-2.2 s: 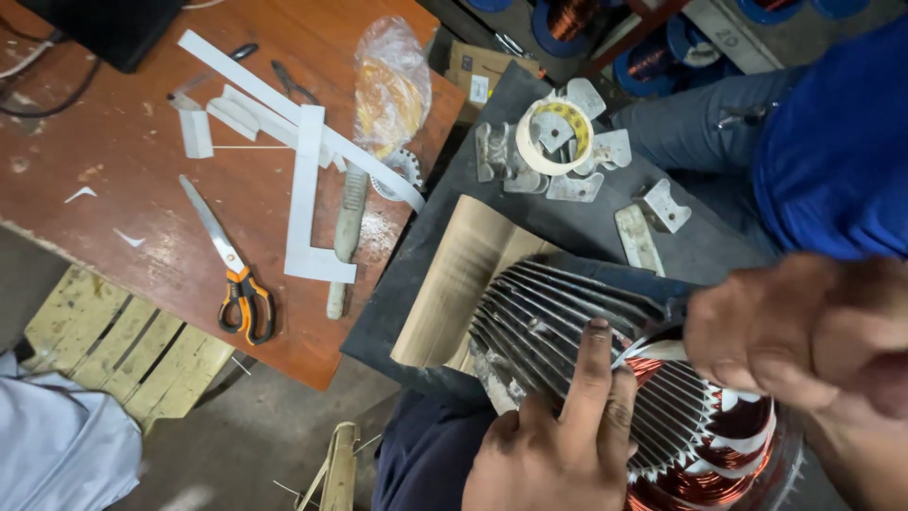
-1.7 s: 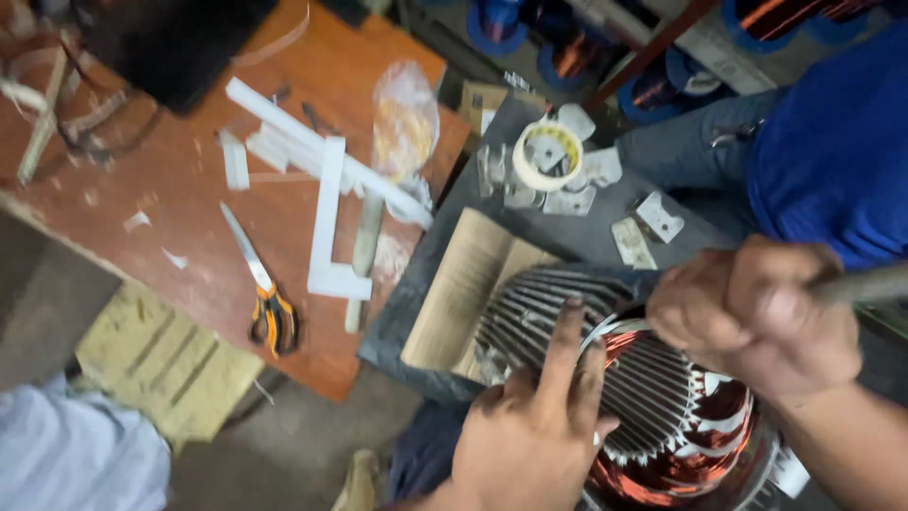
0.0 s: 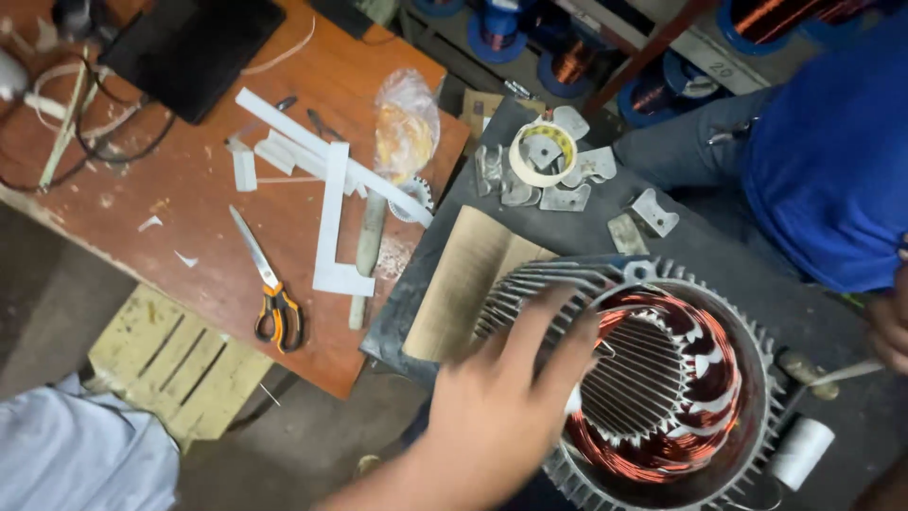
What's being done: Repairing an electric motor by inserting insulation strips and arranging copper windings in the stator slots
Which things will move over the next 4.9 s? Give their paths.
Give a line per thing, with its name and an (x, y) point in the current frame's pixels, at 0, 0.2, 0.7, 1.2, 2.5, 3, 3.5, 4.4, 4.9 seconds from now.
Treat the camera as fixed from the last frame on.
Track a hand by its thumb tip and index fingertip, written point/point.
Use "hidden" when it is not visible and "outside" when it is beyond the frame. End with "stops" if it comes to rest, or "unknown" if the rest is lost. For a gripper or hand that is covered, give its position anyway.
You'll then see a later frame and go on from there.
flat metal blade tool with grey handle: hidden (764, 300) hidden hidden (656, 449) stops
bunch of white insulation paper pieces: (573, 399) hidden hidden hidden (643, 307) (589, 344) (580, 345) (593, 363) (596, 363)
folded white insulation strip: hidden hidden hidden hidden hidden (657, 321) (649, 344) hidden hidden
left hand: (582, 351)/(599, 318) (600, 323)/(625, 318) (606, 316)/(615, 321) (601, 315)/(605, 318) (627, 299)/(645, 285) (595, 330)/(572, 320) (561, 339)/(576, 316) (582, 350)/(590, 342) (585, 355)/(577, 338)

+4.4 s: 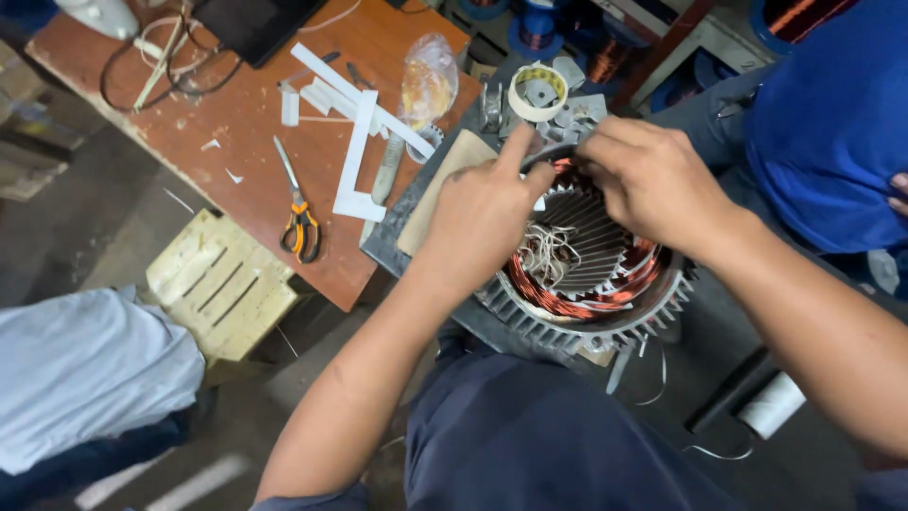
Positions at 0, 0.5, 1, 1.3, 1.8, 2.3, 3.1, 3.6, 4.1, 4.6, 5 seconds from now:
bunch of white insulation paper pieces: (539, 203) (544, 208) (550, 222) (538, 217) (546, 204) hidden hidden (550, 198) hidden hidden hidden
left hand: (529, 186)/(539, 188) (532, 195)/(530, 188) (522, 210)/(528, 180) (529, 227)/(537, 178) (534, 188)/(539, 169) (547, 167)/(539, 176) (580, 157)/(577, 140) (571, 167)/(565, 138) (554, 165)/(535, 170) (519, 180)/(520, 173) (526, 189)/(517, 189)
right hand: (587, 167)/(586, 170) (575, 162)/(571, 165) (577, 157)/(567, 158) (564, 161)/(555, 158) (564, 153)/(552, 150) (620, 171)/(614, 172) (583, 157)/(598, 156) (570, 157)/(586, 163) (576, 165)/(567, 154) (571, 149)/(564, 150) (586, 154)/(580, 154)

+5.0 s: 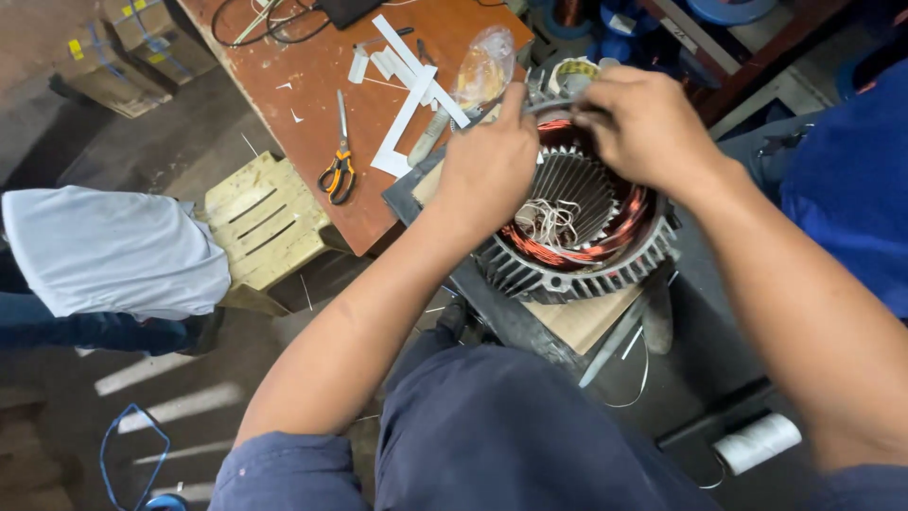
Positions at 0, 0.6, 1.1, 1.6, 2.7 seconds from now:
flat metal blade tool with grey handle: (613, 342) hidden hidden hidden (727, 248)
bunch of white insulation paper pieces: hidden (541, 281) (475, 266) (417, 174) (506, 202)
left hand: (522, 137)/(516, 139) (560, 261)/(555, 238) (483, 222)/(491, 241) (408, 159)/(411, 159) (528, 185)/(546, 134)
right hand: (586, 119)/(580, 118) (611, 299)/(610, 290) (526, 299)/(520, 302) (615, 358)/(647, 347) (660, 150)/(641, 197)

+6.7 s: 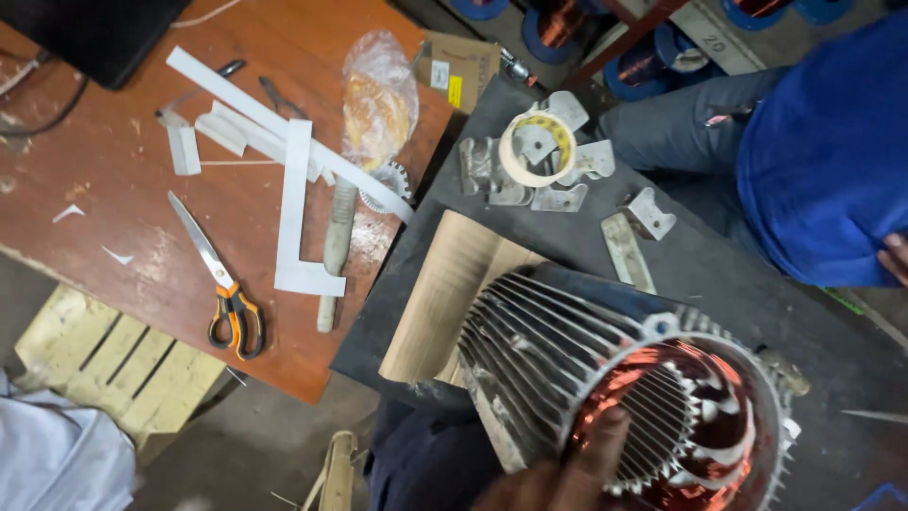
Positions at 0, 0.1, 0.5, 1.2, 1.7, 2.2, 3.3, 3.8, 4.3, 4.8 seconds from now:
bunch of white insulation paper pieces: hidden hidden outside (576, 424) (581, 422) (588, 426) hidden hidden hidden hidden
folded white insulation strip: hidden hidden hidden (678, 372) (674, 390) (659, 353) hidden hidden hidden hidden

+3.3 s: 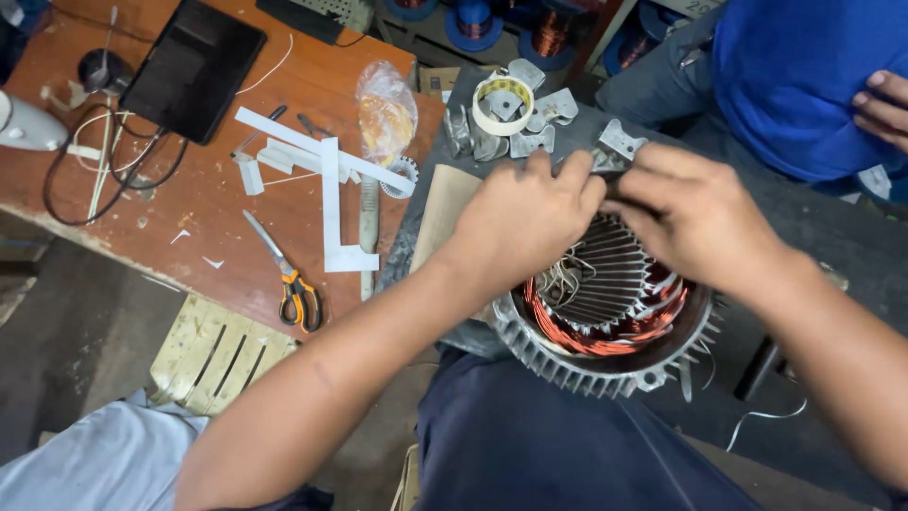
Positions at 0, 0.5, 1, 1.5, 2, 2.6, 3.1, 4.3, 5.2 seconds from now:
bunch of white insulation paper pieces: hidden hidden hidden hidden hidden hidden hidden (411, 311) (439, 280)
left hand: (574, 191)/(567, 197) (573, 188)/(567, 196) (571, 190)/(558, 202) (554, 196)/(550, 208) (537, 209)/(527, 210) (544, 244)/(542, 224) (546, 252)/(529, 232) (432, 284)/(439, 271) (468, 258)/(479, 246)
right hand: (612, 207)/(620, 202) (608, 201)/(626, 192) (602, 194)/(627, 202) (596, 193)/(622, 203) (597, 191)/(580, 183) (582, 187)/(569, 180) (585, 183)/(555, 176) (639, 214)/(623, 212) (614, 261)/(593, 225)

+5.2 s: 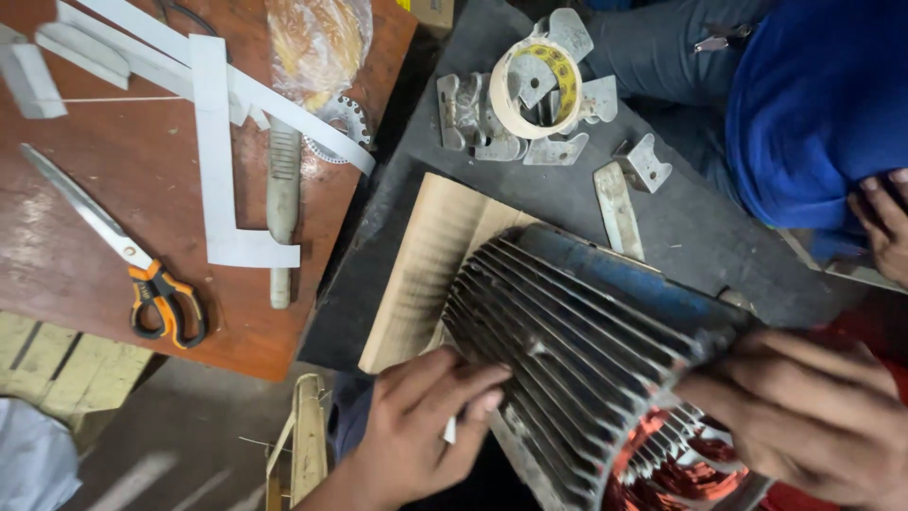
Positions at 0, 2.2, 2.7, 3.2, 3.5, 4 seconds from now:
flat metal blade tool with grey handle: hidden (811, 365) outside (802, 191) (676, 405) (676, 405)
bunch of white insulation paper pieces: (450, 429) hidden hidden hidden (636, 387) (639, 386)
left hand: (494, 396)/(507, 373) (666, 409)/(681, 409) (663, 400)/(657, 367) (641, 377)/(628, 368) (659, 367)/(611, 366) (620, 385)/(628, 374)
right hand: (709, 456)/(676, 381) (717, 362)/(731, 373) outside (758, 257)/(772, 235) (806, 322)/(807, 289) (715, 315)/(697, 329)

